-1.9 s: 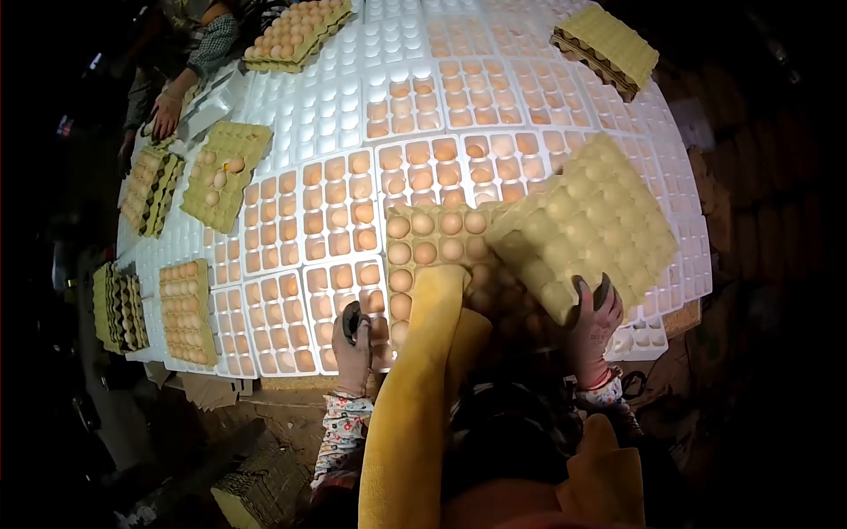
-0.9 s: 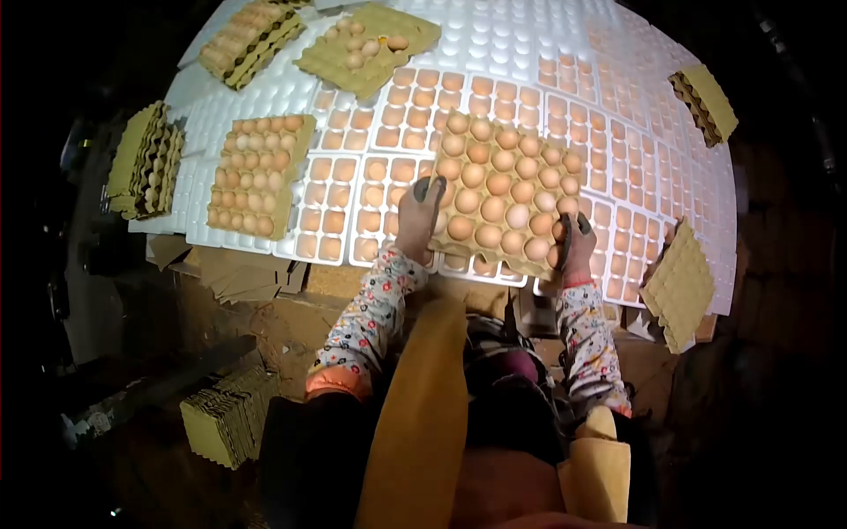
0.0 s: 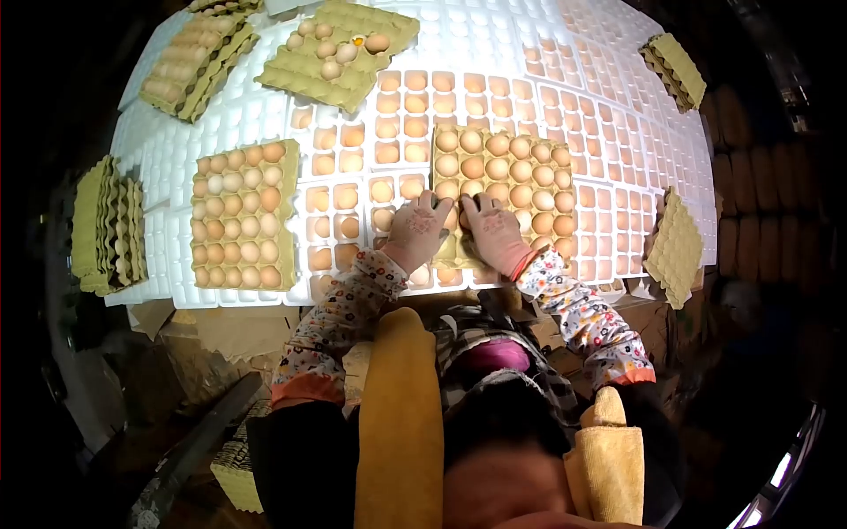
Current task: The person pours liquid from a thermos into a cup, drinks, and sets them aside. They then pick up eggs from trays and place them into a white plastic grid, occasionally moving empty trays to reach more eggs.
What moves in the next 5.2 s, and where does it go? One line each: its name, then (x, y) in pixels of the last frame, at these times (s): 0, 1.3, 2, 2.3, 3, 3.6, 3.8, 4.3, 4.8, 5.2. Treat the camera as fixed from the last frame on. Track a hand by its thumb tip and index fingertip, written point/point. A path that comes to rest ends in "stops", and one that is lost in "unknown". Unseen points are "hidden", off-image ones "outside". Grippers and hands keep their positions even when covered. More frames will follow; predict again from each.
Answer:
handful of brown eggs: (430, 209) (464, 50) hidden hidden hidden hidden hidden hidden hidden hidden
handful of brown eggs: (479, 209) (500, 59) hidden hidden hidden hidden hidden hidden hidden hidden
handful of brown eggs: hidden hidden (444, 155) (425, 145) (492, 130) (478, 75) (484, 27) hidden hidden hidden
handful of brown eggs: hidden hidden (477, 165) (517, 151) (536, 132) (550, 108) (519, 32) hidden hidden hidden
handful of brown eggs: hidden hidden hidden hidden hidden hidden hidden hidden (500, 105) (548, 147)
handful of brown eggs: hidden hidden hidden hidden hidden hidden hidden hidden (563, 151) (598, 166)
left hand: (446, 233)/(443, 201) (474, 57)/(475, 44) (450, 173)/(461, 156) (440, 127)/(441, 132) (497, 154)/(499, 132) (487, 66)/(489, 72) (489, 31)/(472, 26) (498, 30)/(493, 24) (511, 107)/(504, 101) (554, 158)/(544, 146)
right hand: (472, 230)/(474, 202) (498, 60)/(506, 55) (474, 178)/(469, 157) (503, 132)/(500, 137) (535, 143)/(530, 130) (552, 99)/(540, 99) (518, 31)/(517, 32) (527, 40)/(524, 37) (563, 157)/(561, 136) (594, 148)/(585, 148)

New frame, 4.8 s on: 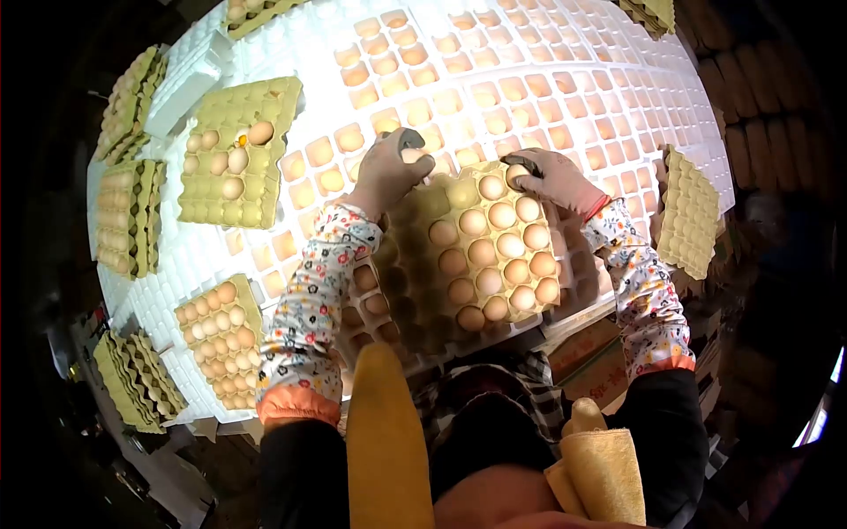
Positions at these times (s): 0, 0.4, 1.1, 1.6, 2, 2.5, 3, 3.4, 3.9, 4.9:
handful of brown eggs: (414, 157) (494, 182) (408, 204) (439, 218) (386, 195) (431, 10) (345, 31) hidden hidden hidden
handful of brown eggs: (517, 176) (564, 189) (470, 202) (479, 205) (490, 199) outside (408, 2) hidden hidden hidden
handful of brown eggs: hidden hidden hidden hidden hidden hidden hidden hidden (540, 229) (579, 239)
left hand: (427, 156)/(418, 147) (505, 196)/(490, 180) (424, 214)/(414, 189) (438, 219)/(430, 205) (396, 181)/(403, 174) (435, 32)/(435, 12) (356, 28)/(343, 13) (352, 45)/(343, 34) (476, 272)/(476, 242) (498, 261)/(474, 239)
right hand: (519, 187)/(509, 153) (553, 168)/(543, 169) (469, 245)/(460, 215) (475, 237)/(473, 209) (483, 192)/(467, 182) (456, 4)/outside outside (435, 17)/(429, 15) (543, 226)/(535, 196) (577, 245)/(559, 222)

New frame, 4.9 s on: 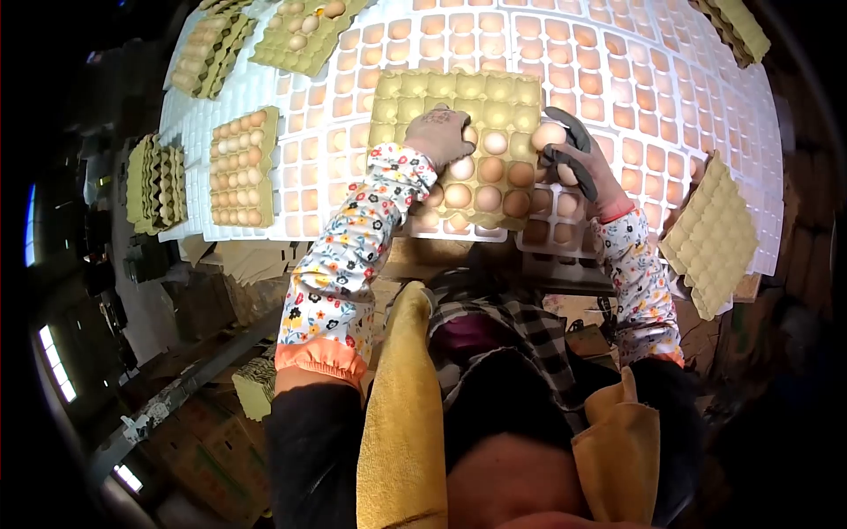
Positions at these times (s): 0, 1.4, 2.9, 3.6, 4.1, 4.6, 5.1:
handful of brown eggs: (461, 135) (190, 148) hidden hidden hidden hidden hidden
handful of brown eggs: (556, 148) (218, 133) hidden hidden hidden hidden hidden
handful of brown eggs: hidden hidden hidden (416, 178) (463, 163) (442, 165) (274, 215)
handful of brown eggs: hidden hidden hidden (517, 206) (524, 200) (503, 148) (407, 152)
left hand: (472, 146)/(461, 124) (191, 149)/(196, 141) (232, 101)/(239, 92) (418, 180)/(428, 168) (468, 179)/(472, 161) (436, 161)/(450, 154) (254, 213)/(276, 201)
right hand: (548, 148)/(540, 126) (216, 138)/(225, 125) (270, 138)/(282, 123) (517, 218)/(522, 188) (520, 203)/(521, 180) (502, 160)/(504, 132) (384, 155)/(385, 135)

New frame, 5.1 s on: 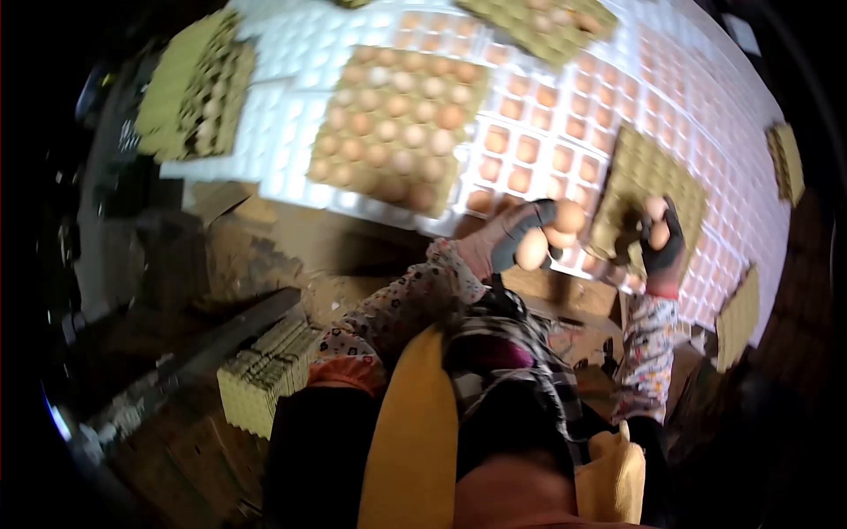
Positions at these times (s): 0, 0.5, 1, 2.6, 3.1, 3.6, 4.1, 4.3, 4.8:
empty green cardboard egg tray: (737, 317) (737, 317) (737, 317) (737, 317) (737, 317) (737, 317) (742, 316) (738, 317) (730, 234)
green cardboard egg tray: (646, 205) (646, 205) (646, 205) (646, 205) (646, 205) (654, 208) (663, 218) (665, 218) (652, 206)
handful of brown eggs: (551, 231) (285, 185) hidden (284, 168) (284, 168) hidden hidden hidden hidden
handful of brown eggs: (656, 222) (282, 148) (303, 133) (303, 133) (303, 133) hidden hidden hidden hidden
pale egg: hidden hidden hidden (506, 181) (359, 62) outside outside stops
pale egg: hidden hidden hidden (554, 176) (363, 29) hidden hidden hidden hidden
left hand: (544, 221)/(559, 215) (286, 193)/(274, 172) (279, 137)/(272, 128) (486, 157)/(508, 159) (342, 48)/(355, 40) outside (578, 250)/(590, 214) (606, 249)/(615, 209) (603, 270)/(613, 225)
right hand: (650, 219)/(651, 200) (276, 150)/(286, 146) (332, 135)/(333, 126) (565, 163)/(543, 152) (359, 33)/(367, 20) (623, 249)/(635, 241) (728, 301)/(742, 313) (722, 305)/(730, 308) (686, 263)/(704, 251)

